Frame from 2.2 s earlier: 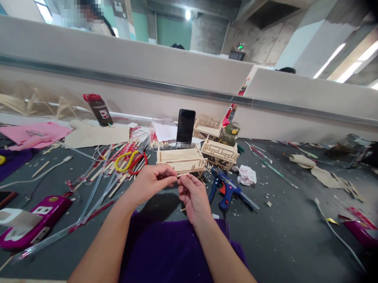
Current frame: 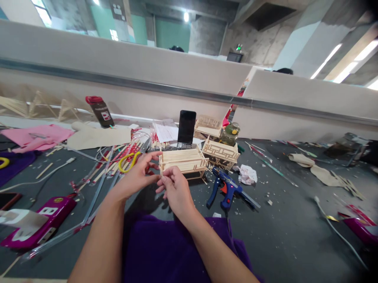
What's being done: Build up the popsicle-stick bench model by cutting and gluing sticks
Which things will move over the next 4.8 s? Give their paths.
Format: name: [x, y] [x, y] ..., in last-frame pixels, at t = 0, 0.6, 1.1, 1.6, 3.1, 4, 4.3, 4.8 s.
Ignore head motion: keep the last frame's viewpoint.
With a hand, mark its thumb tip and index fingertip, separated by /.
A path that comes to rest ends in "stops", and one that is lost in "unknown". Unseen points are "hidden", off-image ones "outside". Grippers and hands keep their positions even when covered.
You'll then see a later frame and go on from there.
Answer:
short wooden stick: [162, 174] [164, 175] [164, 173] [166, 173] [164, 172] [183, 171] [185, 176] [188, 177]
left hand: [160, 175]/[163, 155] [163, 175]/[162, 175] [162, 168]/[162, 158] [168, 170]/[165, 169] [166, 176]/[165, 173] [185, 175]/[182, 174] [184, 184]/[184, 181] [191, 183]/[190, 182]
right hand: [163, 179]/[163, 177] [164, 179]/[165, 178] [163, 176]/[165, 178] [164, 176]/[166, 177] [167, 177]/[164, 179] [188, 181]/[185, 187] [189, 189]/[187, 190] [229, 202]/[229, 208]

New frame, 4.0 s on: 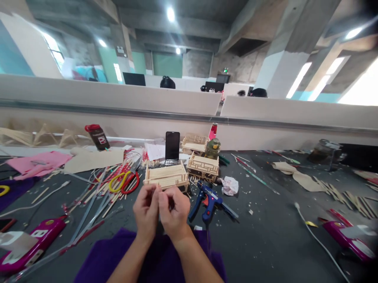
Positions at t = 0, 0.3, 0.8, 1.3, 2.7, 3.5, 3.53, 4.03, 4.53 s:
blue cutting pliers: [201, 195] [201, 195] [201, 195] [201, 193] [197, 175] [189, 170] [189, 170] [195, 173] [204, 184]
blue hot glue gun: [211, 200] [211, 200] [211, 200] [216, 201] [232, 192] [232, 188] [232, 188] [230, 192] [230, 192]
short wooden stick: [158, 186] [163, 191] [168, 192] hidden hidden hidden hidden hidden hidden
left hand: [160, 189]/[159, 189] [163, 199]/[164, 195] [170, 197]/[169, 196] [189, 203]/[193, 204] [182, 202]/[182, 204] [175, 195]/[174, 198] [175, 195]/[175, 198] [180, 198]/[180, 200] [187, 204]/[190, 199]
right hand: [161, 194]/[158, 200] [165, 202]/[164, 203] [207, 214]/[209, 220] [209, 206]/[212, 215] [239, 200]/[241, 198] [243, 196]/[241, 198] [243, 197]/[241, 199] [224, 194]/[221, 199] [206, 211]/[194, 193]

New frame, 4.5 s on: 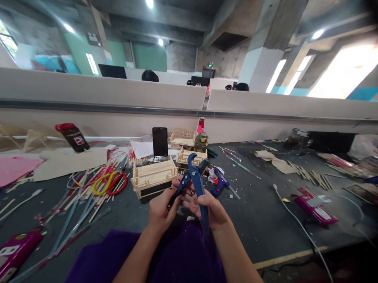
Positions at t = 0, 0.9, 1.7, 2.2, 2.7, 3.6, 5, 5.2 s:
blue cutting pliers: [194, 177] [186, 176] [188, 175] [192, 178] [191, 178] [194, 176] stops
short wooden stick: hidden hidden [162, 196] [169, 199] [168, 200] [170, 198] stops
left hand: [178, 197]/[180, 193] [146, 195]/[145, 186] [162, 195]/[165, 195] [165, 195]/[167, 203] [159, 193]/[160, 206] [162, 195]/[160, 187] [165, 197]/[161, 182] [162, 194]/[157, 183]
right hand: [195, 201]/[184, 186] [177, 199]/[169, 178] [171, 188]/[175, 180] [173, 186]/[179, 179] [172, 187]/[177, 180] [174, 186]/[179, 178] stops

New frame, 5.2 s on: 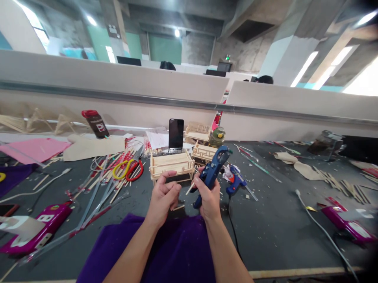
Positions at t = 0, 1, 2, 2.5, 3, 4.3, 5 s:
blue cutting pliers: [214, 170] [213, 171] [227, 172] [207, 167] [216, 170] [223, 172] [203, 169]
short wooden stick: [190, 189] [177, 180] [184, 199] [187, 191] [188, 195] [195, 180] [189, 184]
left hand: [182, 185]/[176, 173] [176, 183]/[177, 181] [181, 201]/[180, 204] [182, 194]/[182, 195] [184, 198]/[185, 196] [199, 183]/[198, 186] [192, 188]/[186, 187]
right hand: [195, 178]/[200, 170] [197, 178]/[203, 169] [215, 172]/[219, 167] [203, 180]/[209, 174] [205, 175]/[210, 172] [210, 173]/[215, 170] [191, 182]/[195, 174]

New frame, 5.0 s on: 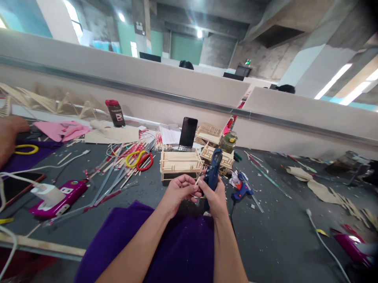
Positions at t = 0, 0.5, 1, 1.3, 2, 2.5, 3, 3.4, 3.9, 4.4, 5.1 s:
blue cutting pliers: [214, 169] [235, 177] [230, 178] [230, 178] [221, 175] [198, 196] [192, 206] stops
short wooden stick: [198, 182] [195, 189] [191, 194] [191, 193] [181, 180] [171, 169] [185, 172] [193, 177] [202, 164] [197, 167] [203, 164]
left hand: [200, 186]/[194, 184] [194, 190]/[196, 189] [185, 194]/[192, 187] [186, 191]/[192, 191] [190, 181]/[191, 181] [173, 170]/[170, 170] [186, 175]/[185, 170] [195, 181]/[193, 176] [188, 176]/[186, 174] [195, 173]/[193, 164] [198, 166]/[196, 164]
right hand: [200, 180]/[204, 173] [221, 175]/[227, 170] [220, 175]/[224, 170] [219, 175]/[224, 170] [211, 175]/[219, 166] [190, 198]/[194, 194] [191, 193]/[195, 193] [196, 179]/[193, 177] [205, 164]/[204, 164] [199, 167]/[197, 167] [206, 165]/[202, 165]

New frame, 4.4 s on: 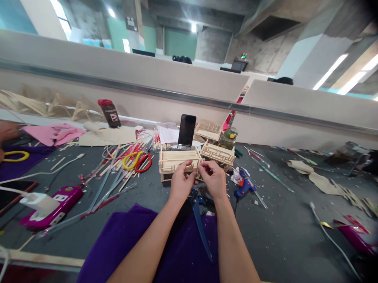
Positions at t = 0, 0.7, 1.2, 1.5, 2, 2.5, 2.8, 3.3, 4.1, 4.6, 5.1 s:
short wooden stick: [198, 167] [204, 163] [209, 163] [209, 162] [209, 161] [210, 162] [210, 161] [211, 161] [215, 163] [215, 164] [200, 179]
left hand: [196, 172]/[193, 163] [199, 165]/[197, 163] [203, 163]/[198, 163] [203, 163]/[198, 162] [203, 163]/[198, 163] [203, 164]/[199, 163] [203, 164]/[199, 163] [203, 164]/[199, 163] stops
right hand: [200, 166]/[198, 166] [207, 163]/[203, 164] [212, 162]/[208, 164] [213, 162]/[208, 164] [213, 162]/[209, 164] [214, 163]/[209, 164] [214, 163]/[209, 164] [215, 163]/[210, 163] [218, 163]/[214, 164] [218, 164]/[214, 165] [207, 180]/[203, 180]

